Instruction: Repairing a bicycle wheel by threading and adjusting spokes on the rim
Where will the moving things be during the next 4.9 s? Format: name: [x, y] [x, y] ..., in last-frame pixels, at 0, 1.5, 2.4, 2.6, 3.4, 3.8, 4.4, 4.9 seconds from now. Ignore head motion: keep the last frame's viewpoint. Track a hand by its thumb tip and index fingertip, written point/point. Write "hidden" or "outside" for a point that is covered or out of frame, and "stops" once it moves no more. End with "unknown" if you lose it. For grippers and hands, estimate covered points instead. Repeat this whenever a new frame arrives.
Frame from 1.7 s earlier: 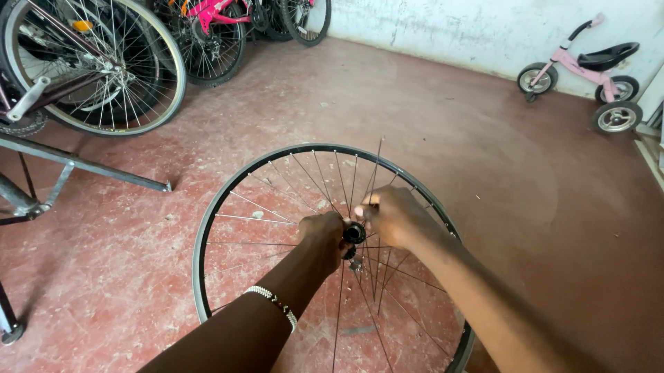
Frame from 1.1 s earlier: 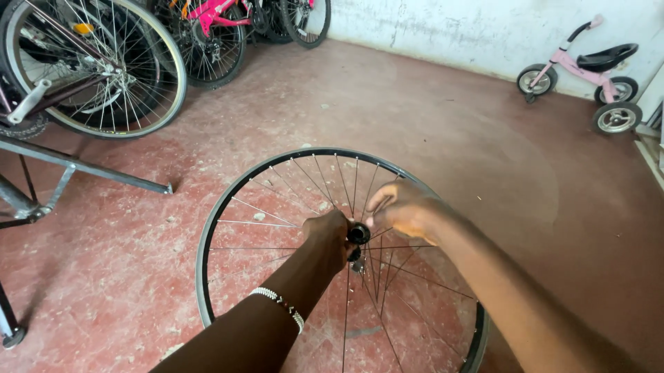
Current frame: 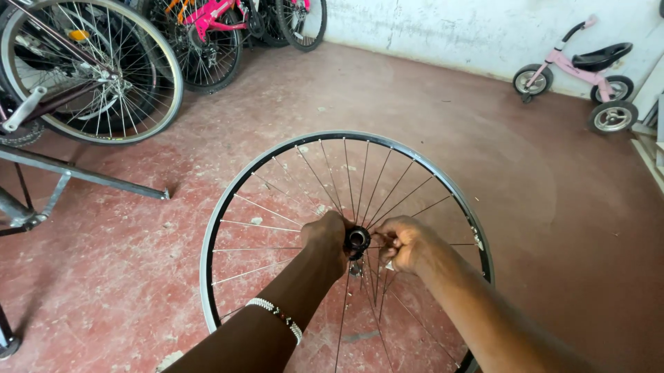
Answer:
bicycle wheel with black and silver rim: [350, 255] [342, 238] [344, 248] [343, 248] [338, 247] [335, 246] [333, 249] [345, 254]
thin metal spoke: [399, 234] [353, 226] [351, 224] [350, 224] hidden hidden hidden hidden
left hand: [349, 222]/[344, 229] [302, 235]/[310, 249] [346, 197]/[350, 198] [341, 200]/[346, 195] [311, 169]/[329, 181] [308, 167]/[331, 179] [313, 170]/[333, 180] [334, 177]/[351, 187]
right hand: [378, 231]/[386, 233] [379, 140]/[362, 150] [341, 171]/[357, 182] [341, 171]/[366, 186] [360, 197]/[365, 192] [372, 198]/[372, 193] [369, 185]/[367, 186] [388, 153]/[385, 148]

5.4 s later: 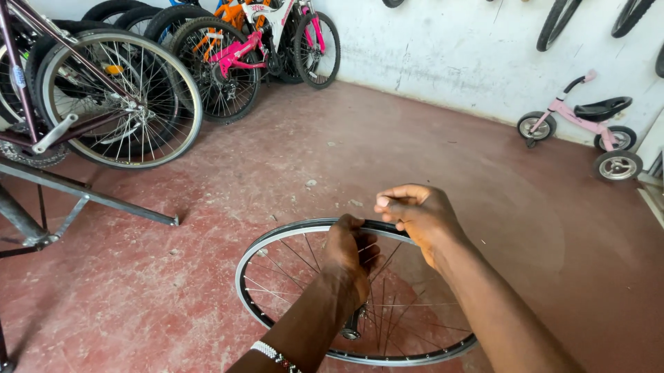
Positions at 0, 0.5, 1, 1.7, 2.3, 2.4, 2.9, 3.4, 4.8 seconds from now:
bicycle wheel with black and silver rim: [359, 295] [362, 298] [359, 294] [366, 301] [369, 301] [367, 299] [362, 293] [362, 292] [380, 297]
left hand: [361, 221]/[367, 230] [369, 211]/[368, 220] [379, 212]/[374, 219] [384, 220]/[374, 227] [388, 217]/[382, 226] [386, 215]/[384, 224] [354, 201]/[372, 223] [373, 207]/[382, 229] [414, 222]/[417, 239]
right hand: [383, 202]/[384, 194] [371, 211]/[374, 201] [377, 209]/[381, 201] [390, 217]/[387, 207] [404, 216]/[402, 216] [398, 218]/[402, 219] [397, 221]/[397, 224] [406, 217]/[408, 219] [430, 228]/[435, 232]

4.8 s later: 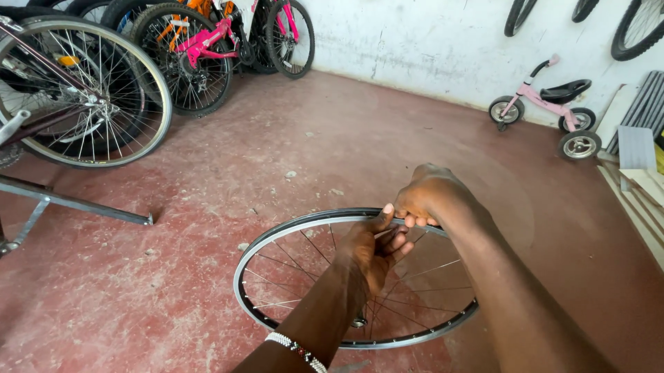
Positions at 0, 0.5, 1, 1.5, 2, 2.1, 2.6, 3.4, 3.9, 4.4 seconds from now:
left hand: [389, 206]/[393, 222] [388, 208]/[388, 219] [364, 196]/[363, 209] [350, 198]/[348, 215] [352, 216]/[351, 214] [351, 215]/[351, 214] [355, 217]/[355, 214] [363, 220]/[363, 217] stops
right hand: [405, 210]/[410, 214] [408, 208]/[415, 211] [384, 203]/[370, 198] [369, 214]/[357, 200] [364, 217]/[366, 204] [364, 217]/[366, 205] [367, 218]/[363, 202] [377, 217]/[371, 202] [375, 216]/[369, 201] [375, 214]/[364, 200]

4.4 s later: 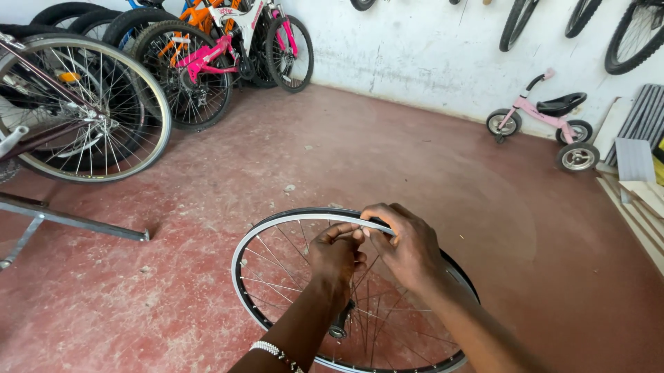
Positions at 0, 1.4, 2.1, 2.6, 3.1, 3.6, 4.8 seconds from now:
left hand: [359, 234]/[359, 229] [358, 224]/[358, 222] [360, 222]/[359, 221] [361, 219]/[354, 217] [357, 220]/[360, 218] [362, 219]/[356, 218] [353, 218]/[355, 215]
right hand: [373, 231]/[362, 217] [371, 234]/[363, 213] [373, 239]/[372, 209] [375, 238]/[376, 213] [376, 239]/[378, 212] [378, 234]/[380, 210] [370, 233]/[366, 206]

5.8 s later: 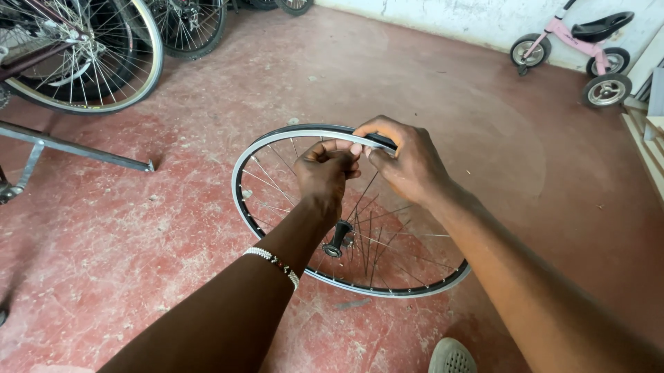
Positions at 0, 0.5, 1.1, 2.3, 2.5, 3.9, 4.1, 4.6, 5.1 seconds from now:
bicycle wheel with black and silver rim: [349, 216] [350, 216] [347, 215] [346, 216] [347, 216] [355, 217] [357, 219] [360, 225] [368, 229]
left hand: [358, 147]/[350, 146] [355, 143]/[360, 144] [359, 146]/[351, 146] [352, 147]/[353, 146] [357, 151]/[357, 146] [347, 127]/[356, 143] [354, 133]/[363, 147] [356, 137]/[367, 154] [368, 140]/[377, 157]
right hand: [372, 150]/[356, 134] [373, 149]/[359, 132] [368, 150]/[354, 131] [364, 152]/[349, 133] [361, 152]/[351, 133] [377, 141]/[357, 133] [388, 137]/[363, 136] [377, 141]/[368, 142] [412, 125]/[398, 128]

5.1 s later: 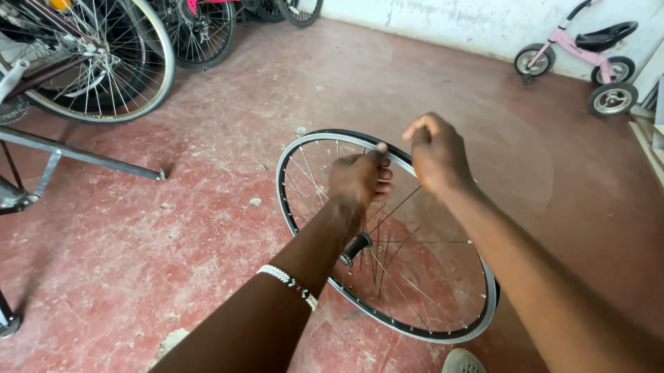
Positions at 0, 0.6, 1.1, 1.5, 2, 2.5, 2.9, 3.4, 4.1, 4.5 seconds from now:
bicycle wheel with black and silver rim: [381, 237] [378, 234] [378, 233] [377, 234] [340, 205] [318, 189] [311, 184] [321, 199] [327, 229] [331, 226]
small round spoke wrench: [371, 248] [371, 248] [371, 248] [371, 248] [371, 248] [371, 248] [371, 248] [387, 269] [376, 172] [396, 147]
left hand: [380, 150]/[388, 167] [337, 152]/[341, 151] [333, 154]/[335, 152] [336, 157]/[337, 155] [326, 140]/[297, 130] [303, 106]/[295, 103] [303, 87]/[293, 82] [316, 129]/[309, 120] [345, 165]/[340, 153] [342, 158]/[340, 147]
right hand: [423, 135]/[409, 138] [407, 147]/[397, 146] [406, 146]/[395, 147] [407, 142]/[395, 139] [431, 128]/[426, 123] [393, 266]/[390, 266] [382, 278]/[381, 252] [374, 279]/[379, 278] [367, 200]/[363, 191] [373, 203]/[363, 196]

